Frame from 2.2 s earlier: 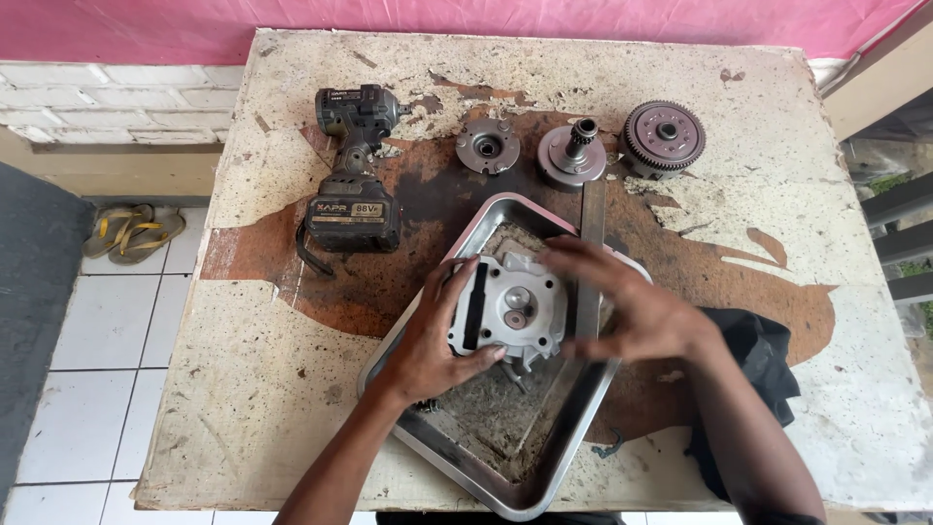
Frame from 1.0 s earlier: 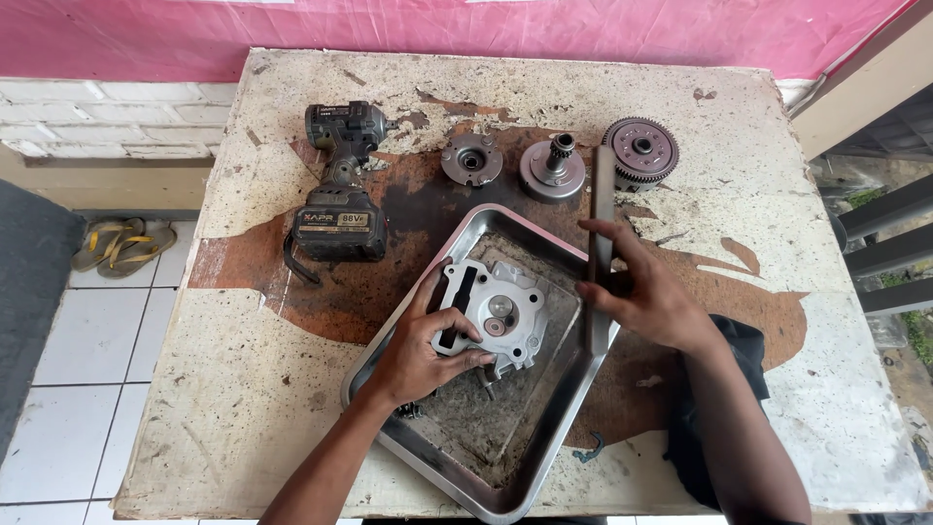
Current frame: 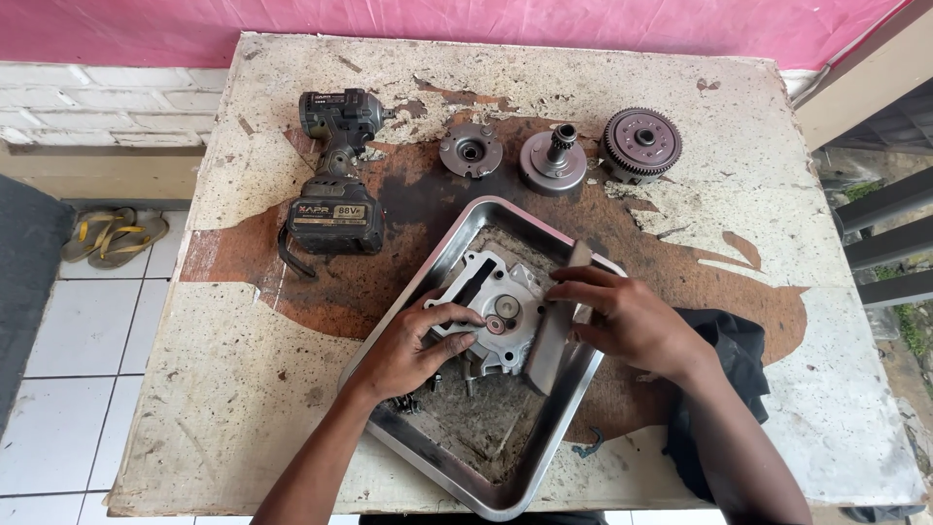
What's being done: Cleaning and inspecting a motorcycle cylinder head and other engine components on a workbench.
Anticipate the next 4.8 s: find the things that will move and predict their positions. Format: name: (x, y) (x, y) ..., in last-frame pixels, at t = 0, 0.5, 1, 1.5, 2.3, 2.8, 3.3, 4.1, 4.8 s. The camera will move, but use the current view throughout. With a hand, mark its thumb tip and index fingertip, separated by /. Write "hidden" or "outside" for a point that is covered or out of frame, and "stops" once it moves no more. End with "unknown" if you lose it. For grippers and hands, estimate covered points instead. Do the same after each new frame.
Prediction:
long flat metal file: (558, 316) (586, 261) (587, 256) (593, 254) (581, 262) (588, 256) (561, 280) (559, 286) (603, 246)
left hand: (470, 333)/(484, 320) (480, 351)/(478, 329) (484, 353)/(482, 333) (487, 354)/(488, 336) (490, 351)/(487, 334) (491, 350)/(488, 331) (484, 352)/(469, 327) (479, 347)/(475, 330) (483, 340)/(473, 331)
right hand: (577, 333)/(544, 298) (544, 341)/(554, 262) (545, 343)/(560, 256) (544, 343)/(560, 255) (537, 362)/(547, 270) (546, 350)/(556, 265) (525, 383)/(534, 267) (511, 388)/(522, 282) (547, 308)/(575, 241)

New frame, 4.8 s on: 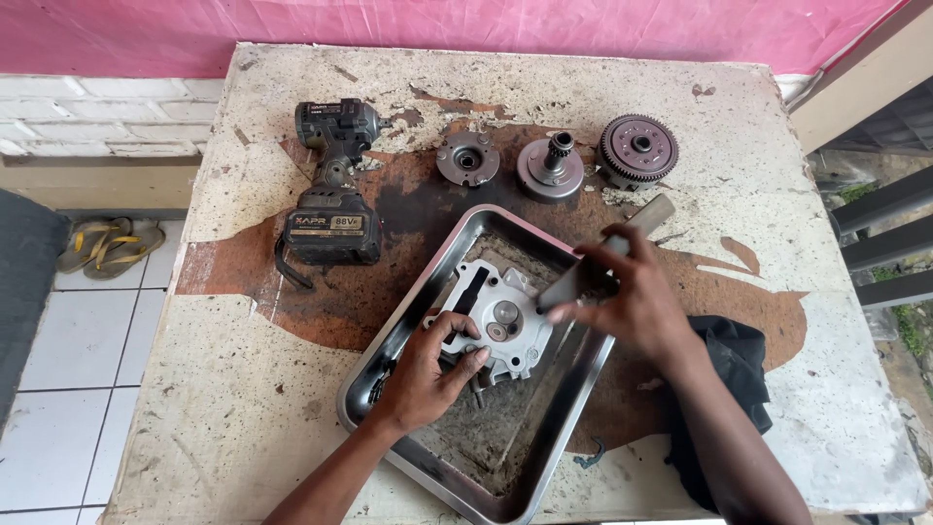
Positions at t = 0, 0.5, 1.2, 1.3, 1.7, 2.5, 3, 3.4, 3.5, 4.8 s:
long flat metal file: (604, 255) (586, 277) (582, 271) (598, 255) (587, 263) (563, 291) (572, 278) (581, 261) (581, 266) (564, 264)
right hand: (548, 319)/(574, 250) (536, 337)/(550, 271) (542, 335)/(546, 264) (554, 316)/(568, 250) (546, 330)/(545, 257) (522, 401)/(529, 288) (518, 382)/(540, 283) (531, 344)/(557, 259) (525, 356)/(552, 266) (529, 377)/(514, 313)

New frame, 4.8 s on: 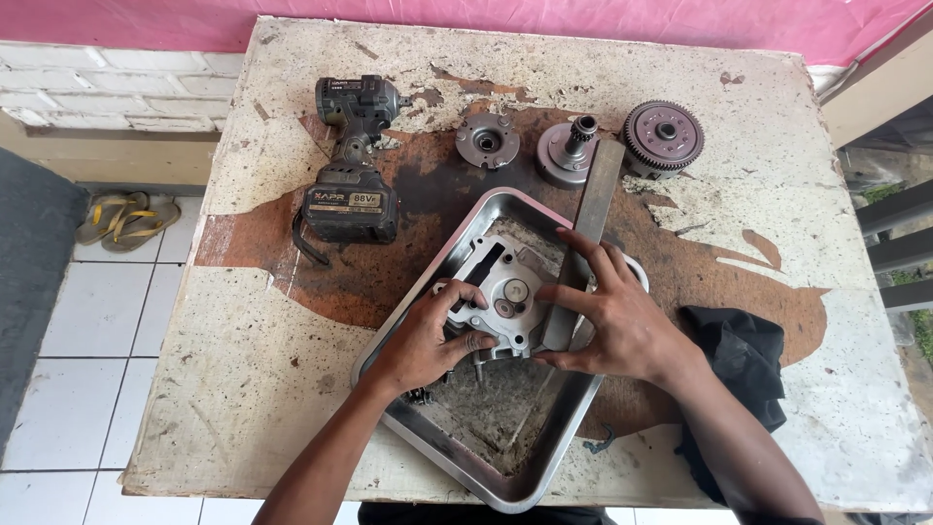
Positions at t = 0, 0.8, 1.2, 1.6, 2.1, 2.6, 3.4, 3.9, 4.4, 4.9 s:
silver aluminium cylinder head: (499, 300) (499, 299) (500, 298) (500, 297) (504, 315) (498, 327) stops
long flat metal file: (583, 245) (579, 245) (572, 248) (569, 247) (566, 261) stops
left hand: (496, 334)/(484, 307) (494, 332)/(482, 306) (495, 330)/(483, 306) (496, 330)/(482, 306) (491, 323)/(483, 307) (472, 310)/(475, 305) (457, 307)/(454, 293) (502, 339)/(508, 314) (512, 341)/(509, 322) (513, 339)/(512, 323)
right hand: (542, 357)/(530, 293) (537, 352)/(530, 291) (536, 354)/(528, 291) (535, 351)/(528, 288) (540, 347)/(536, 289) (538, 335)/(526, 299) (516, 348)/(517, 315) (516, 358)/(519, 325) stops

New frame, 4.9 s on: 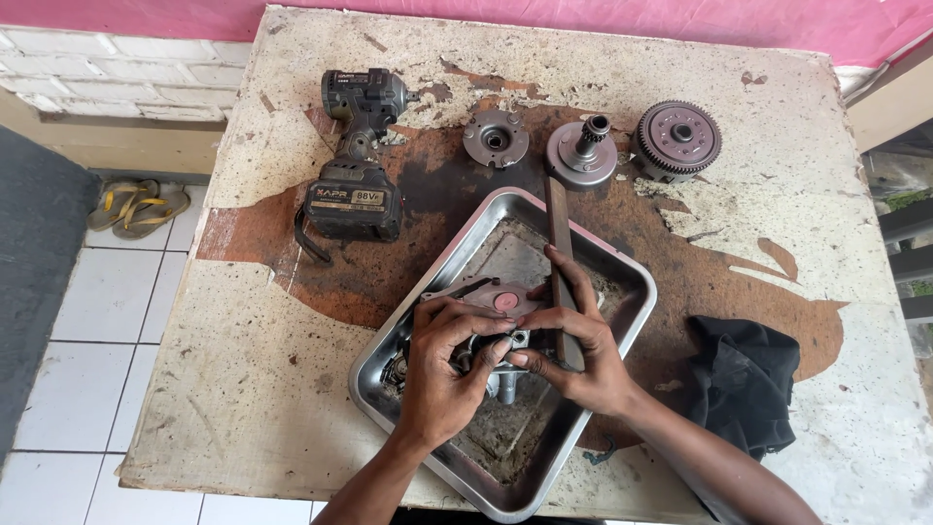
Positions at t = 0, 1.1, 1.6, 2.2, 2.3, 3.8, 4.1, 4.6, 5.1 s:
left hand: (509, 349)/(509, 332) (504, 347)/(505, 328) (505, 346)/(505, 330) (504, 342)/(505, 326) (502, 343)/(504, 327) (504, 339)/(498, 333) (504, 345)/(500, 328) (515, 352)/(504, 327) (485, 344)/(482, 327)

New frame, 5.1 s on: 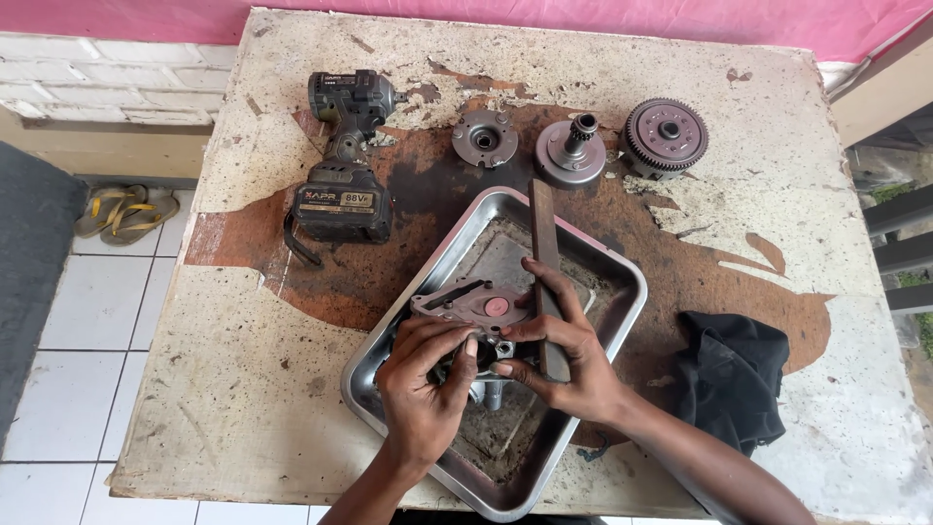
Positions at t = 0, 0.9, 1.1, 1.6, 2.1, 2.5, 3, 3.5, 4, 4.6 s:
long flat metal file: (548, 279) (547, 283) (547, 281) (547, 277) (559, 276) (594, 268) (564, 306) (569, 310) (560, 323) (551, 342)
left hand: (476, 350)/(473, 333) (458, 401)/(451, 297) (463, 403)/(456, 298) (468, 419)/(462, 362) (480, 436)/(456, 296) (491, 422)/(489, 294) (488, 436)/(466, 286) (495, 421)/(477, 293) (491, 422)/(480, 294) (487, 407)/(479, 299)
right hand: (498, 374)/(504, 348) (510, 408)/(493, 334) (513, 407)/(495, 334) (513, 428)/(514, 343) (540, 396)/(522, 297) (540, 382)/(544, 278) (546, 381)/(520, 335) (548, 389)/(523, 349) (527, 402)/(510, 359) (510, 440)/(493, 387)

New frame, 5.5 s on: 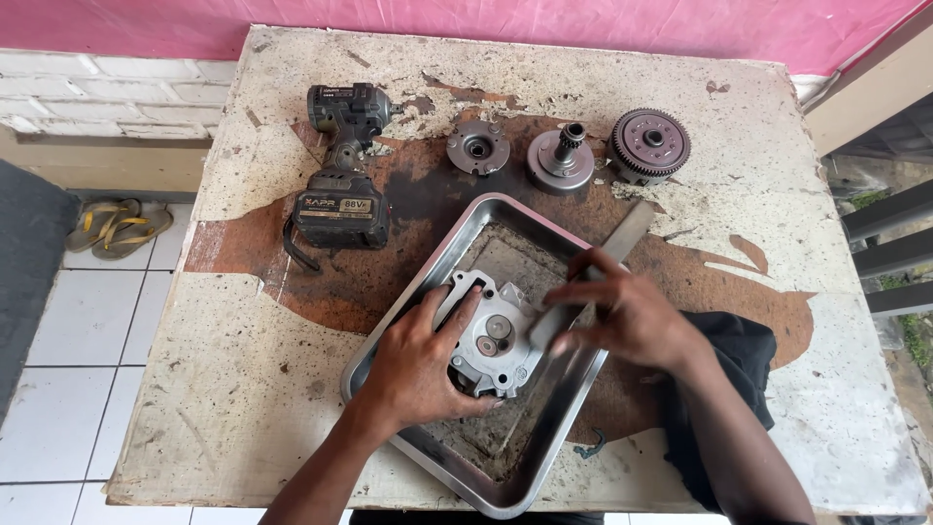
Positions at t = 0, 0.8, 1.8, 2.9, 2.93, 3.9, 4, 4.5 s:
long flat metal file: (592, 276) (550, 301) (553, 301) (591, 264) (589, 265) (584, 262) (579, 275) (581, 279)
left hand: (487, 398)/(477, 292) (487, 394)/(475, 291) (490, 394)/(474, 286) (504, 400)/(475, 282) stops
right hand: (553, 351)/(537, 297) (524, 391)/(498, 343) (505, 384)/(501, 334) (542, 328)/(571, 269) (541, 330)/(569, 271) (537, 321)/(568, 267) (527, 348)/(566, 292) (525, 356)/(565, 295)

